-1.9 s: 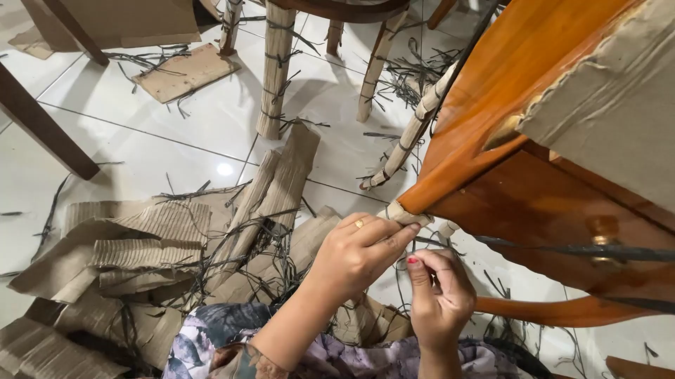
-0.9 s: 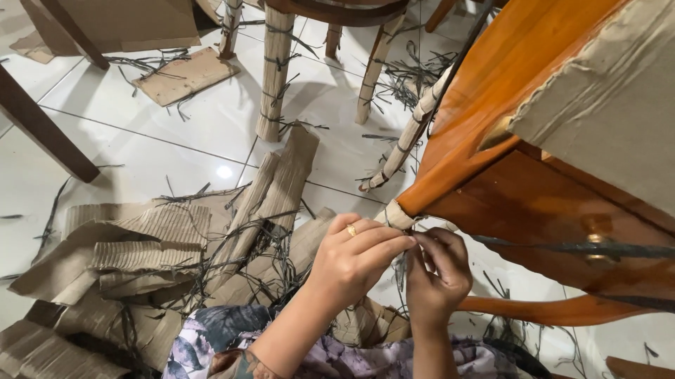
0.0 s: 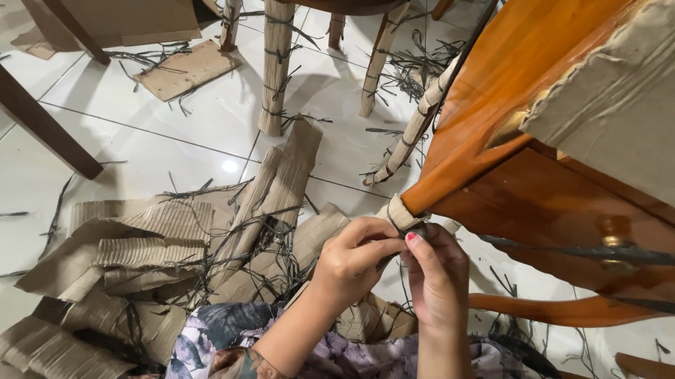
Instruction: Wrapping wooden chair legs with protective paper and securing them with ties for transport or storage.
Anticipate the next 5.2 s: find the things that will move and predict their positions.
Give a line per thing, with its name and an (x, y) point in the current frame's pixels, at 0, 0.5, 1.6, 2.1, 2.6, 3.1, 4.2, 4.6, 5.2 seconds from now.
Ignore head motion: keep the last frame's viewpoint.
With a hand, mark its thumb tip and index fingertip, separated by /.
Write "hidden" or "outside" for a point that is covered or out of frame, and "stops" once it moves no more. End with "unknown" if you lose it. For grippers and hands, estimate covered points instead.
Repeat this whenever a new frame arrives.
left hand: (383, 236)/(404, 243) (402, 247)/(405, 244) (401, 221)/(397, 232) (399, 226)/(401, 227) (401, 237)/(406, 226) (401, 231)/(405, 230) (399, 231)/(386, 233) (400, 233)/(376, 209) (401, 243)/(381, 218)
right hand: (412, 236)/(415, 240) (439, 248)/(435, 240) (428, 213)/(418, 218) (434, 270)/(414, 275) (406, 245)/(420, 228) (407, 238)/(415, 230) (416, 226)/(410, 229) (414, 233)/(411, 231) (411, 241)/(418, 232)

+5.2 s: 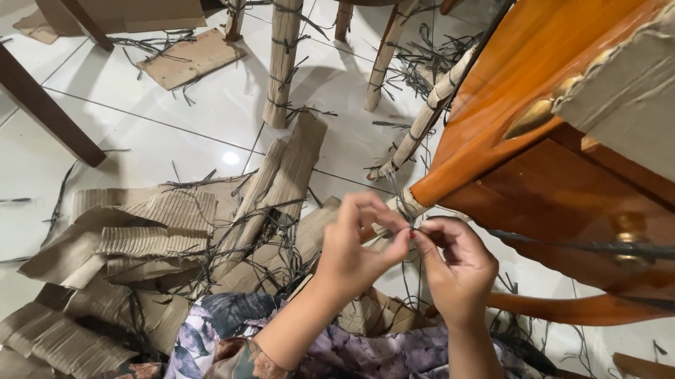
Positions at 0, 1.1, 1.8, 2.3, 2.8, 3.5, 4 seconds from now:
corrugated paper strip: (406, 205) (406, 205) (406, 205) (406, 205) (406, 205) (402, 244) (384, 244)
black plastic tie: (411, 224) (405, 211) stops
black plastic tie: hidden hidden (293, 250) (356, 265) (408, 286) (405, 253) (410, 252)
left hand: (408, 237)/(388, 211) (276, 242)/(274, 234) (268, 253)/(266, 252) (336, 259)/(336, 271) (394, 265)/(389, 262) (388, 255)/(392, 245) (372, 254)/(370, 242)
right hand: (417, 236)/(424, 227) (324, 278)/(322, 274) (300, 253)/(302, 252) (385, 275)/(380, 273) (429, 313)/(442, 331) (389, 254)/(410, 270) (384, 250)/(397, 247)

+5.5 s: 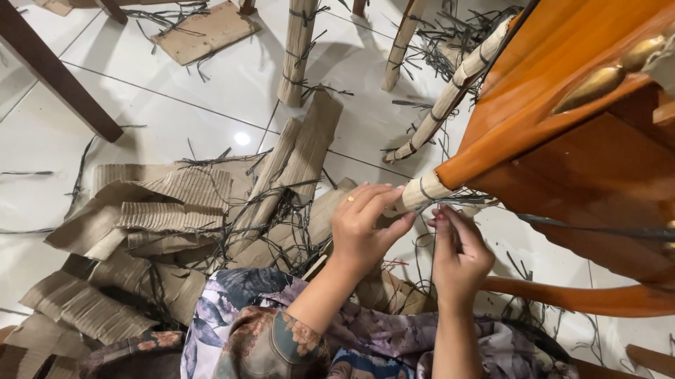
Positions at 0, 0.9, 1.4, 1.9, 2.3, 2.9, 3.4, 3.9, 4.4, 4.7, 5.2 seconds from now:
corrugated paper strip: (403, 202) (408, 207) (417, 195) stops
black plastic tie: (433, 216) (421, 213) (398, 195) (427, 230) (421, 217) (411, 221) (418, 218) (417, 217) (411, 211) stops
left hand: (414, 209)/(401, 192) (414, 216)/(395, 197) (391, 184)/(391, 182) (417, 217)/(411, 217) (415, 221)/(418, 220) (400, 224)/(409, 237) (403, 227)/(409, 242) (407, 232)/(402, 243) (380, 200)/(376, 210) (401, 221)/(393, 211) (392, 214)/(396, 228)
right hand: (439, 217)/(440, 209) (429, 210)/(430, 207) (426, 212)/(424, 209) (423, 251)/(428, 245) (429, 241)/(426, 230) (419, 217)/(421, 218) (414, 240)/(422, 235) (431, 220)/(410, 233) (448, 201)/(428, 207) (460, 230)/(435, 229) (417, 212)/(419, 210)

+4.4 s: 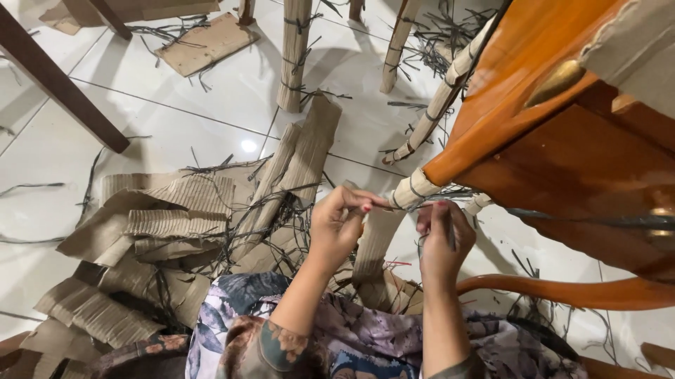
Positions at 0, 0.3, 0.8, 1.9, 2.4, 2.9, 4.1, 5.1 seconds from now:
left hand: (374, 200)/(371, 209) (395, 219)/(387, 210) (386, 213)/(390, 227) (401, 208)/(408, 219) (402, 215)/(402, 211) (392, 204)/(393, 202) (386, 213)/(360, 162) (395, 225)/(375, 204)
right hand: (443, 199)/(424, 206) (455, 228)/(431, 227) (412, 211)/(414, 209) (415, 237)/(426, 219) (417, 221)/(418, 218) (425, 232)/(429, 226) (417, 217)/(412, 215) (409, 225)/(413, 219)

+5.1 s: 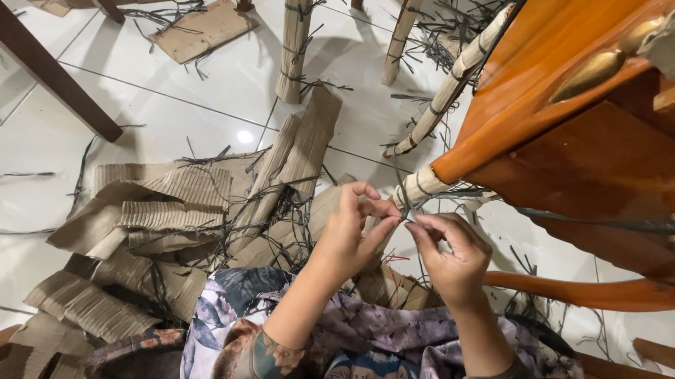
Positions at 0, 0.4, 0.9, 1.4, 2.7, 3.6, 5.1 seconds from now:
corrugated paper strip: (412, 191) (412, 191) (412, 191) (412, 191) (412, 191) (395, 221) (389, 205)
black plastic tie: (405, 214) (405, 205) (411, 197) stops
black plastic tie: hidden hidden hidden hidden (327, 239) (424, 218) (392, 207)
left hand: (397, 221)/(377, 199) (381, 207)/(360, 202) (262, 232)/(297, 239) (252, 212)/(248, 205) (314, 228)/(299, 247) (383, 208)/(370, 195) (385, 188)/(397, 183)
right hand: (411, 222)/(416, 215) (433, 207)/(433, 204) (348, 284)/(341, 279) (289, 254)/(290, 246) (367, 260)/(366, 262) (421, 223)/(422, 221) (394, 214)/(404, 225)

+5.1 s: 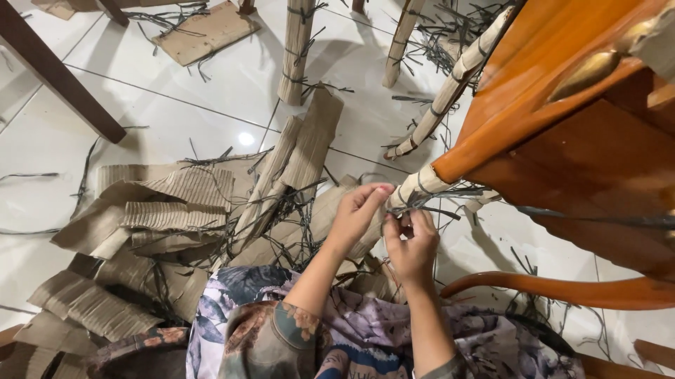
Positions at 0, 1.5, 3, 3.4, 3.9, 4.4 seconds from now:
corrugated paper strip: (388, 206) (404, 199) stops
black plastic tie: (391, 208) (401, 222) (402, 217) (391, 227) (398, 213) (398, 221)
left hand: (384, 190)/(396, 185) (402, 220)/(409, 218) (402, 222)/(406, 227) (398, 224)/(404, 226) (404, 227)/(405, 225) (400, 238)/(402, 244)
right hand: (393, 216)/(403, 226) (408, 252)/(405, 247) (413, 224)/(410, 227) (437, 240)/(432, 247) (432, 274)/(433, 264) (401, 233)/(402, 218)

